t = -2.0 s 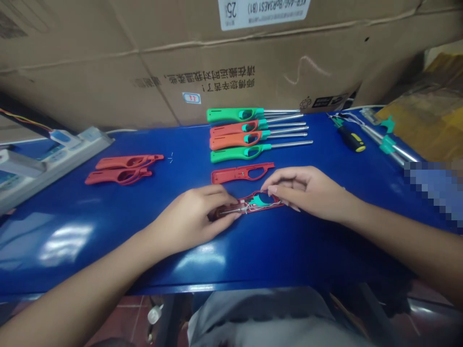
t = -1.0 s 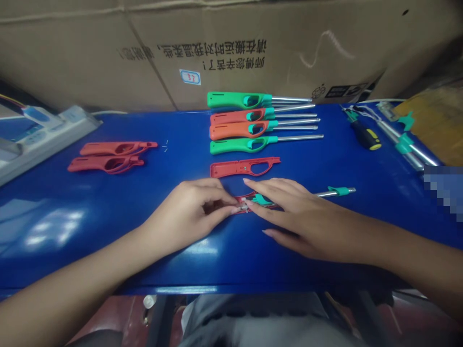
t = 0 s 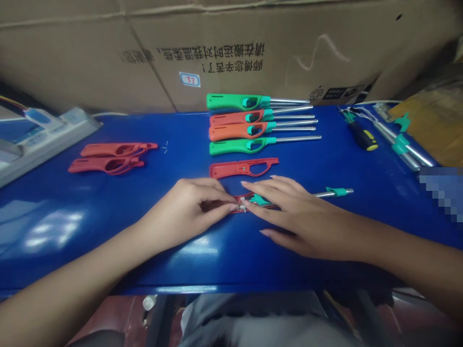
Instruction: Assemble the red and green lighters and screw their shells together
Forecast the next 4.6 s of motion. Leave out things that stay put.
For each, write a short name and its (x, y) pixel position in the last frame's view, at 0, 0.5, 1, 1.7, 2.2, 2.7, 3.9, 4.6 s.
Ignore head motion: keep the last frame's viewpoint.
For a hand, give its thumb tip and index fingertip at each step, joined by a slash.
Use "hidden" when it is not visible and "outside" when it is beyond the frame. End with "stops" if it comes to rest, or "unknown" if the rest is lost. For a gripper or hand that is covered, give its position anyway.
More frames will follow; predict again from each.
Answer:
red lighter body with metal nozzle: (252, 203) (253, 204) (253, 204) (252, 204) (252, 205) (253, 205) (254, 204) (263, 200)
left hand: (237, 209)/(242, 207) (236, 210)/(239, 207) (238, 211)/(240, 208) (236, 210)/(241, 208) (235, 212)/(243, 209) (238, 212)/(243, 207) (235, 210)/(243, 203) (238, 219)/(257, 206)
right hand: (267, 229)/(243, 208) (269, 221)/(252, 214) (267, 221)/(249, 215) (268, 223)/(248, 214) (269, 205)/(250, 196) (266, 212)/(247, 201) (265, 206)/(244, 203) (291, 208)/(285, 208)

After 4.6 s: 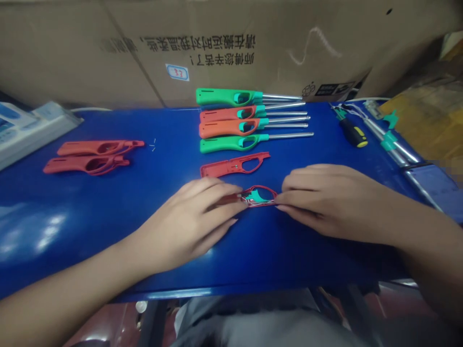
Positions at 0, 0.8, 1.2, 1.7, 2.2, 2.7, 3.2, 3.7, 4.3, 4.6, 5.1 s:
red lighter shell half: (234, 166) (234, 166) (234, 166) (234, 166) (234, 166) (234, 166) (234, 166) (234, 166) (234, 166) (233, 167) (245, 172)
left hand: (230, 219)/(249, 205) (221, 218)/(257, 204) (220, 218)/(254, 205) (220, 218)/(254, 205) (218, 218)/(253, 205) (219, 217)/(253, 204) (218, 217)/(254, 204) (218, 218)/(254, 205) (226, 209)/(248, 195) (214, 185)/(220, 171) (215, 178)/(218, 172)
right hand: (284, 206)/(278, 207) (276, 215)/(275, 222) (274, 215)/(278, 227) (272, 217)/(281, 234) (273, 215)/(284, 234) (275, 213)/(288, 232) (284, 208)/(284, 222) (286, 210)/(277, 213) (283, 196)/(286, 199) (277, 187)/(276, 185) (273, 175)/(262, 148)

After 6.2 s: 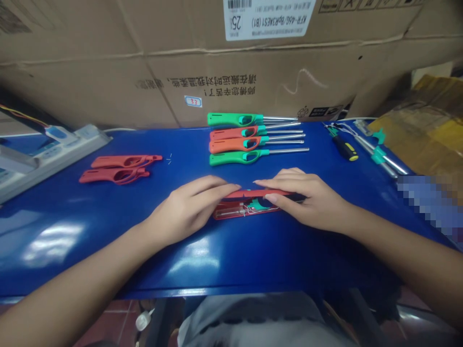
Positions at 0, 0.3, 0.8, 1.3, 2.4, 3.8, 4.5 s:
red lighter body with metal nozzle: (251, 208) (251, 208) (251, 209) (251, 210) (251, 206) (266, 207) (257, 213)
red lighter shell half: (250, 194) (249, 196) (249, 205) (249, 206) (248, 203) (260, 205) (255, 210)
left hand: (217, 198)/(237, 190) (232, 213)/(241, 191) (233, 219)/(243, 202) (233, 219)/(241, 205) (237, 216)/(241, 201) (233, 210)/(246, 196) (242, 220)/(247, 210)
right hand: (267, 197)/(255, 184) (265, 202)/(255, 185) (264, 213)/(256, 197) (264, 213)/(255, 200) (263, 208)/(257, 195) (269, 196)/(273, 205) (261, 225)/(269, 214)

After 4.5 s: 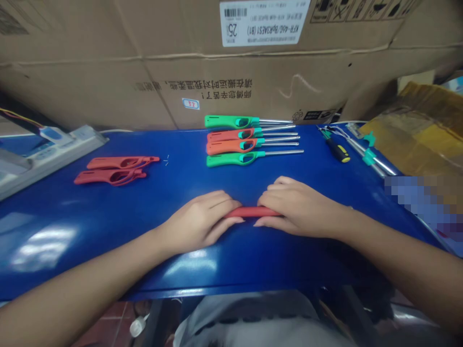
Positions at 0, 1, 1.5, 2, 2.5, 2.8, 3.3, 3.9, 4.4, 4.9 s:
red lighter body with metal nozzle: (253, 213) (243, 195) (233, 186) (240, 197) (240, 200) (240, 203) (242, 201) (246, 196) (253, 190) (252, 190)
red lighter shell half: (251, 210) (239, 194) (230, 186) (234, 196) (235, 199) (235, 203) (237, 200) (240, 195) (247, 190) (247, 191)
left hand: (238, 220)/(243, 210) (227, 207)/(230, 200) (222, 198)/(224, 194) (230, 208)/(226, 211) (232, 212)/(224, 217) (232, 216)/(232, 213) (232, 209)/(236, 198) (228, 207)/(232, 193) (227, 203)/(227, 187) (226, 202)/(230, 187)
right hand: (256, 224)/(265, 214) (275, 197)/(274, 187) (297, 170)/(296, 170) (272, 195)/(265, 194) (275, 196)/(266, 195) (273, 197)/(267, 197) (270, 202)/(268, 195) (274, 193)/(274, 191) (280, 188)/(281, 185) (290, 163)/(294, 171)

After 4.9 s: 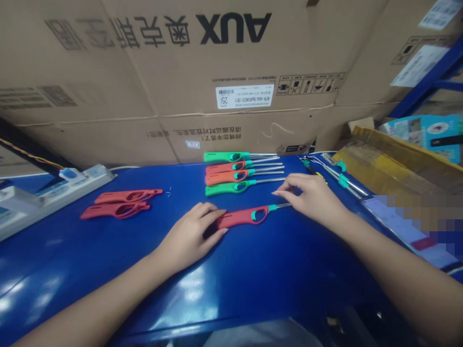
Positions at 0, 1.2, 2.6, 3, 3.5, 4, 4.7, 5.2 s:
red lighter body with metal nozzle: (247, 216) (248, 216) (243, 229) (251, 226) (257, 226) (255, 226) (256, 226) (251, 228)
red lighter shell half: (242, 217) (243, 216) (239, 228) (246, 226) (253, 227) (251, 226) (252, 226) (247, 229)
black and yellow screwdriver: (313, 171) (322, 163) (176, 172) (224, 170) (265, 189) (257, 198) (261, 201) (253, 212)
small silver screw: hidden hidden (157, 191) (191, 192) (234, 220) (229, 233) (232, 239) (232, 243)
left hand: (225, 228)/(228, 214) (226, 229)/(230, 211) (229, 240)/(235, 222) (235, 245)/(239, 221) (236, 245)/(242, 222) (233, 238)/(235, 236) (236, 245)/(238, 243) (238, 249)/(239, 248)
right hand: (277, 190)/(281, 196) (315, 168)/(316, 164) (173, 167)/(182, 168) (236, 154)/(234, 162) (271, 167)/(270, 179) (262, 177)/(263, 189) (267, 181)/(268, 192) (259, 214)/(259, 186)

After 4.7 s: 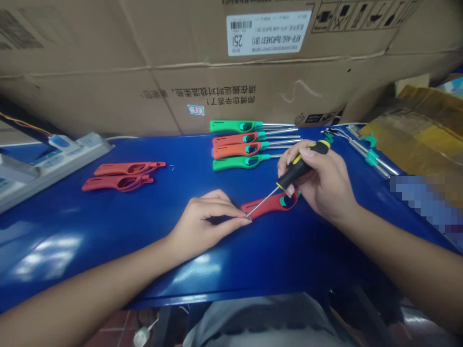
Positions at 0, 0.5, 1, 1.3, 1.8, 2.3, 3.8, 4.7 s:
red lighter body with metal nozzle: (273, 203) (266, 206) (264, 207) (268, 205) (268, 206) (268, 209) stops
black and yellow screwdriver: (293, 173) (296, 184) (289, 184) (300, 172) (295, 175) (271, 183) (280, 177) (279, 184)
small silver screw: (247, 217) (248, 222) (243, 226) (247, 219) (248, 218) (254, 231) (249, 222) (248, 222)
left hand: (249, 223)/(252, 221) (252, 227)/(253, 225) (255, 237)/(254, 223) (251, 227)/(252, 217) (250, 223)/(253, 220) (253, 231)/(257, 231) (258, 228)/(270, 206) (258, 228)/(268, 214)
right hand: (299, 148)/(295, 164) (289, 190)/(295, 151) (279, 202)/(289, 146) (285, 183)/(312, 136) (284, 184)/(305, 143) (260, 206)/(249, 154) (263, 193)/(285, 144) (262, 202)/(284, 157)

